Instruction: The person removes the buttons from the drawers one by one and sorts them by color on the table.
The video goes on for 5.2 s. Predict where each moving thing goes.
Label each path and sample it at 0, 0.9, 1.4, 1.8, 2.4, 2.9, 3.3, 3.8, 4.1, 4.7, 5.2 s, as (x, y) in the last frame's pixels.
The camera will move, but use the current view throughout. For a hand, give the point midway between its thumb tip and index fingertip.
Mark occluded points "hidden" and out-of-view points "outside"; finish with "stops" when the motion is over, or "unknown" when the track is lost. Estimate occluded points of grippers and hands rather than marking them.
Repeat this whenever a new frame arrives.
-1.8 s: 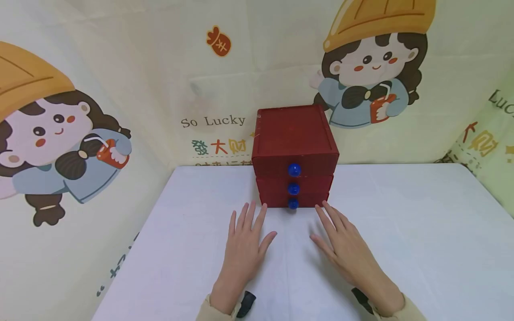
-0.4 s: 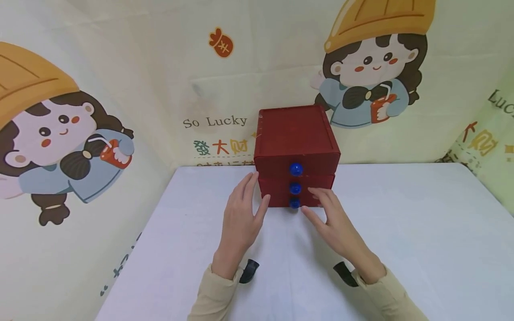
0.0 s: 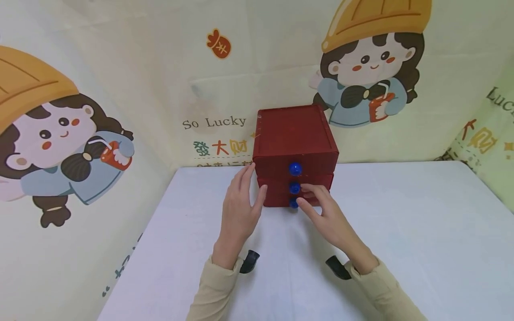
red drawer with blue knob: (296, 165) (296, 165) (296, 165) (296, 165) (296, 163) (296, 163) (296, 164) (296, 165) (296, 167) (297, 176) (297, 180)
left hand: (259, 176) (258, 157) (259, 151) (260, 148) (259, 143) stops
right hand: (300, 196) (293, 182) (291, 179) (292, 178) (291, 175) (290, 174) (291, 175) (291, 177) (292, 180) (292, 188) (293, 193)

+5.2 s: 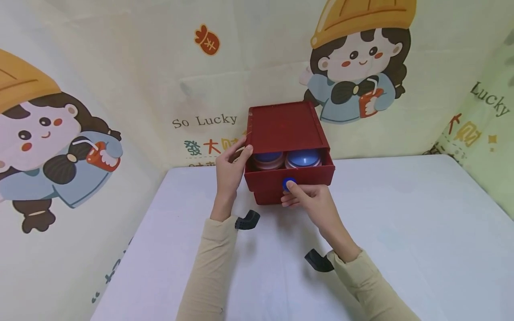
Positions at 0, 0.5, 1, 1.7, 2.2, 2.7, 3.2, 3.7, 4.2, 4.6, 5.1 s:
red drawer with blue knob: (289, 177) (289, 176) (289, 179) (290, 184) (291, 189) (292, 193) (293, 198) (293, 202) stops
right hand: (285, 190) (285, 188) (285, 192) (286, 199) (288, 206) (289, 211) (290, 216) (290, 220) (290, 226) (292, 224) (306, 219)

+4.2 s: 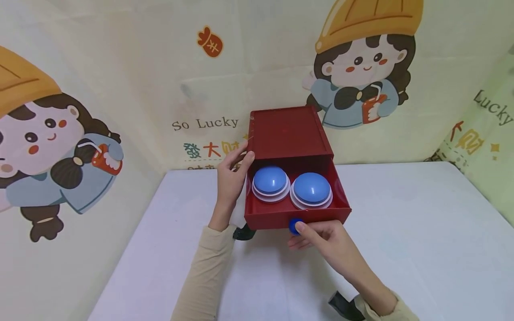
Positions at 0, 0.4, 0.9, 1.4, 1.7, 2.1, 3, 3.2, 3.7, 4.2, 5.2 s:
right hand: (293, 233) (295, 231) (310, 226) (324, 217) (331, 212) (340, 196) (316, 187) (310, 188) (304, 190) (305, 195) (308, 189)

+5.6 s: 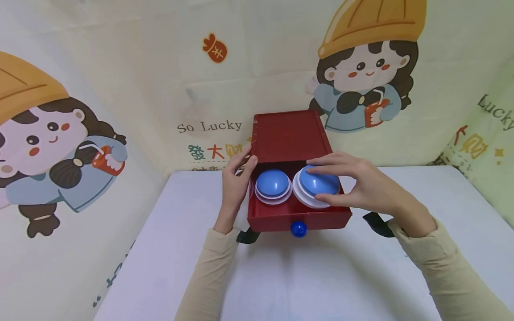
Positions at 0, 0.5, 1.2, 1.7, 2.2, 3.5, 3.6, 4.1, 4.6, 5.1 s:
blue button with white base: (317, 185) (329, 181) (355, 179) (367, 178) (367, 182) (353, 195) (352, 196) (352, 201) stops
right hand: (314, 188) (329, 185) (354, 183) (367, 182) (366, 183) (346, 197) (345, 198) (343, 202) stops

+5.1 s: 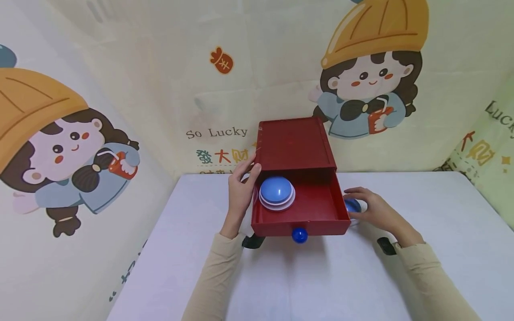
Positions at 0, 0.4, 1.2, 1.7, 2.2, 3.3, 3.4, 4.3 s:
right hand: (347, 208) (348, 198) (346, 188) (346, 184) (339, 182) (310, 184) (307, 183) (283, 188)

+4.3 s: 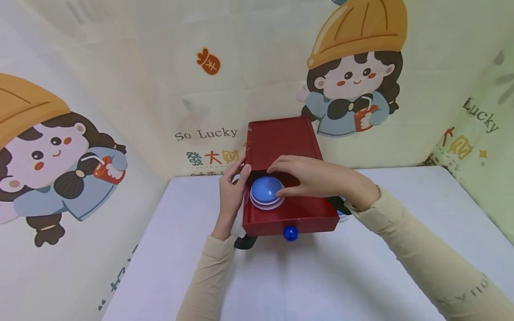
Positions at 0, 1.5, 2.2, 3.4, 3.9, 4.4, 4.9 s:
blue button with white base: (267, 192) (265, 194) (266, 195) (271, 192) (279, 190) (290, 186) (299, 187)
right hand: (272, 188) (260, 197) (261, 198) (266, 198) (275, 200) (287, 195) (296, 195)

